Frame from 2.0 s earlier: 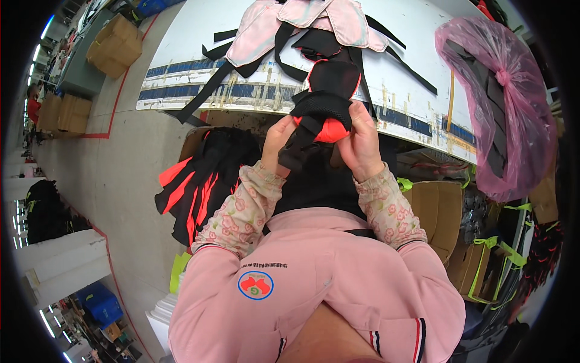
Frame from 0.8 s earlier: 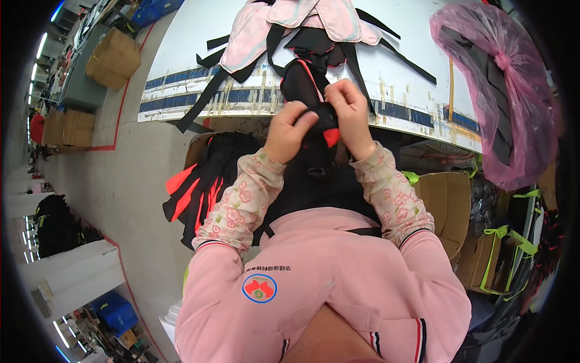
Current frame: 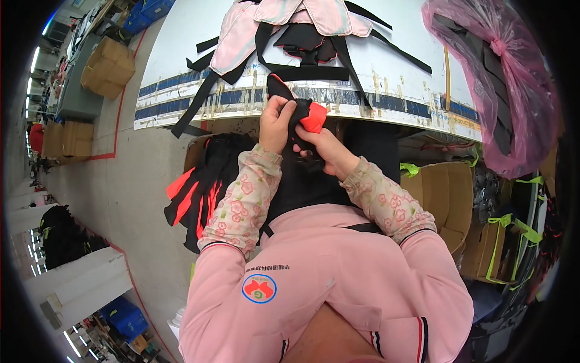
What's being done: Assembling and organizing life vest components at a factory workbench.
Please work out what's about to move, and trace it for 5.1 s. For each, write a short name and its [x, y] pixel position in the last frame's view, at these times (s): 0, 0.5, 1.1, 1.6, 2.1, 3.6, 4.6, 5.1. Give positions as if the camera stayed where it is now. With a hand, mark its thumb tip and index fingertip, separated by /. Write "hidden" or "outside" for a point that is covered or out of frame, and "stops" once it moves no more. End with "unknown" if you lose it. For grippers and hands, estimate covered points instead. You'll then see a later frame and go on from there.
black and orange padded belt piece with strap: [299, 111] [223, 115] [190, 174] [205, 194] [215, 188] hidden hidden hidden
black and orange padded belt piece, pink inside: [328, 15] [328, 15] [328, 15] [328, 15] [328, 15] [360, 72] [354, 75] [354, 79]
left hand: [293, 105]/[291, 107] [200, 91]/[197, 99] [151, 169]/[145, 159] [189, 228]/[176, 227] [244, 228]/[227, 206] [328, 93]/[315, 72] [352, 109]/[353, 97] [332, 109]/[333, 94]
right hand: [298, 129]/[295, 132] [273, 175]/[267, 185] [282, 169]/[290, 164] [234, 137]/[229, 121] [315, 55]/[312, 41] [383, 33]/[383, 28] [368, 106]/[372, 101] [363, 99]/[367, 98]

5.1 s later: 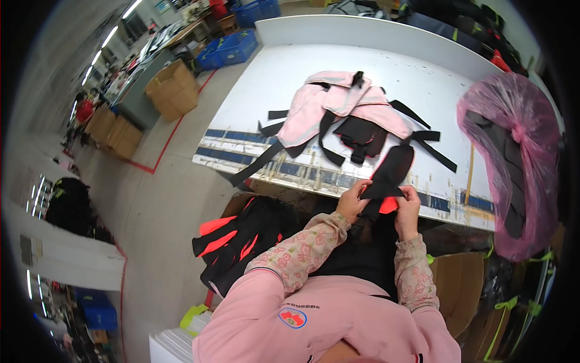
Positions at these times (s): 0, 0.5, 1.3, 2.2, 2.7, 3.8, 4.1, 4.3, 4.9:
black and orange padded belt piece, pink inside: [391, 174] [375, 179] [382, 171] [370, 175] [367, 200] [343, 197] [308, 165] [279, 164] [218, 218]
left hand: [368, 198]/[371, 185] [366, 184]/[379, 186] [353, 183]/[365, 181] [345, 169]/[353, 158] [353, 195]/[353, 206] [337, 187]/[335, 190] [300, 147]/[296, 151] [268, 135]/[262, 141] [180, 201]/[177, 203]
right hand: [395, 192]/[398, 192] [396, 190]/[398, 193] [401, 170]/[396, 173] [384, 176]/[375, 185] [381, 176]/[373, 184] [341, 208]/[362, 190] [337, 205]/[347, 216] [329, 221]/[345, 235] [304, 224]/[325, 218]

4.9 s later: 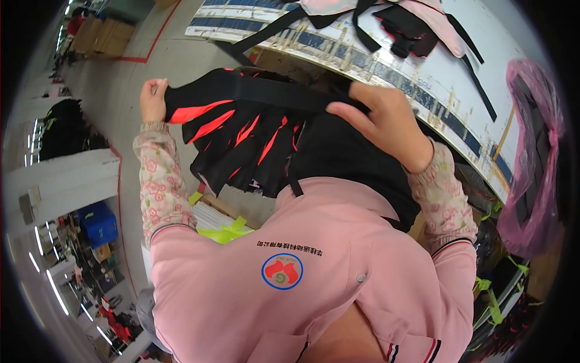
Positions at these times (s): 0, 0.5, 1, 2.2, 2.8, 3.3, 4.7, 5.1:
black and orange padded belt piece, pink inside: [207, 93] [244, 122] [244, 122] hidden hidden hidden hidden hidden
black and orange padded belt piece, pink inside: [326, 5] [326, 5] [326, 5] outside outside [300, 8] [358, 47] [361, 71]
black and orange padded belt piece, pink inside: hidden hidden [402, 21] [431, 66] [429, 32] [450, 60] stops
pink padded belt piece with black strap: [439, 25] [439, 25] [439, 25] [458, 57] [487, 81] stops
black mesh belt piece with buckle: [406, 30] [406, 30] [406, 39] [435, 82] [453, 94] stops
left hand: [165, 80]/[162, 83] [246, 167]/[230, 145] [239, 126]/[234, 120] outside [364, 20]/outside [322, 46]/[324, 33] [359, 87]/[363, 72] [336, 75]/[340, 70]
right hand: [334, 109]/[363, 108] [308, 97]/[307, 85] [404, 39]/[423, 22] [426, 91]/[442, 75] [436, 52]/[441, 48] [451, 78]/[459, 75] [384, 79]/[383, 73] [373, 79]/[370, 79]

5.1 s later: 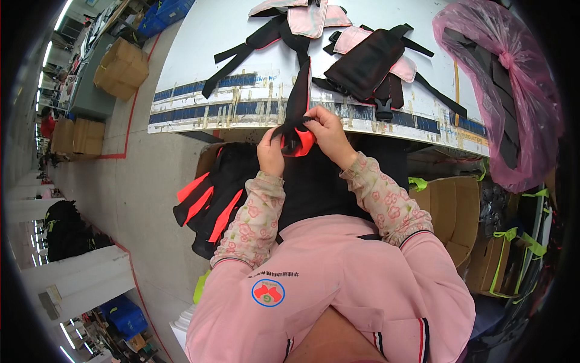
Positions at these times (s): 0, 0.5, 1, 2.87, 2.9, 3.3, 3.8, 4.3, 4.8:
black and orange padded belt piece, pink inside: [295, 118] [304, 130] [310, 98] [278, 115] [279, 116] [286, 127] [279, 123] [229, 137] [185, 185]
left hand: [278, 130]/[280, 124] [284, 126]/[307, 121] [283, 114]/[299, 110] [284, 133]/[277, 123] [286, 134]/[280, 124] [292, 131]/[290, 135] [272, 113]/[275, 120] [215, 109]/[210, 118] [155, 153]/[154, 161]
right hand: [307, 121]/[305, 122] [326, 110]/[322, 113] [349, 93]/[328, 88] [297, 149]/[303, 144] [295, 150]/[303, 144] [297, 165]/[310, 152] [287, 149]/[304, 144] [273, 188]/[279, 197] [275, 242]/[290, 245]

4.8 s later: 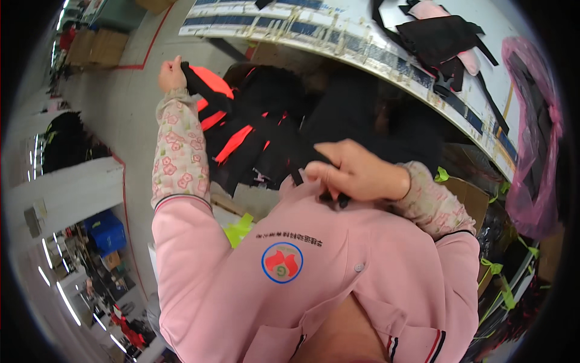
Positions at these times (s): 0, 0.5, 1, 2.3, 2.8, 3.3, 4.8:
black and orange padded belt piece, pink inside: [208, 89] [209, 129] [227, 132] hidden hidden hidden hidden
black and orange padded belt piece, pink inside: [438, 38] [438, 38] [434, 31] [387, 46] [394, 44] [383, 61] [393, 54]
left hand: [179, 56]/[176, 66] [189, 150]/[181, 149] [220, 165]/[217, 145] [383, 83]/[387, 73] [375, 77]/[375, 56] [366, 56]/[383, 52] [331, 54]/[364, 60]
right hand: [310, 170]/[323, 180] [293, 50]/[292, 31] [410, 60]/[426, 36] [404, 81]/[409, 77] [410, 74]/[412, 65] [406, 70]/[410, 71] [423, 63]/[413, 68]

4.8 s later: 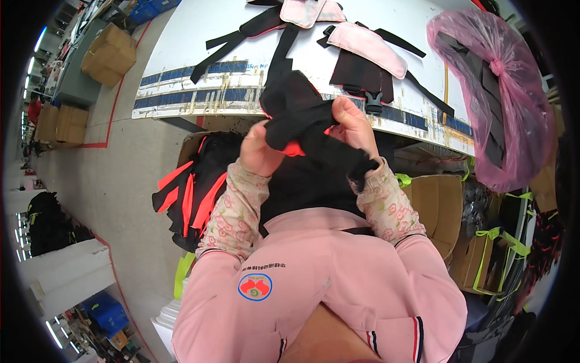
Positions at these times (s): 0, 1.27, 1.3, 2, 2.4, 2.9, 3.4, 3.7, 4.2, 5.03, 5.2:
black and orange padded belt piece, pink inside: [297, 116] [276, 121] [275, 122] [265, 138] [249, 140] [215, 111] [204, 120] [169, 161] [156, 211] [186, 192] [186, 192]
left hand: [257, 122]/[289, 116] [262, 135]/[263, 107] [260, 136]/[264, 108] [288, 120]/[288, 112] [301, 124]/[300, 129] [279, 94]/[270, 94] [223, 87]/[222, 92] [145, 125]/[144, 135] [135, 223]/[135, 223] [168, 196]/[164, 191] [184, 172]/[182, 166]
right hand: [340, 101]/[332, 109] [318, 114]/[304, 114] [319, 111]/[305, 110] [300, 111]/[304, 124] [307, 109]/[313, 117] [272, 120]/[274, 118] [256, 142]/[249, 148] [270, 223]/[261, 222] [232, 155]/[227, 133] [388, 74]/[390, 56] [394, 80]/[390, 55]

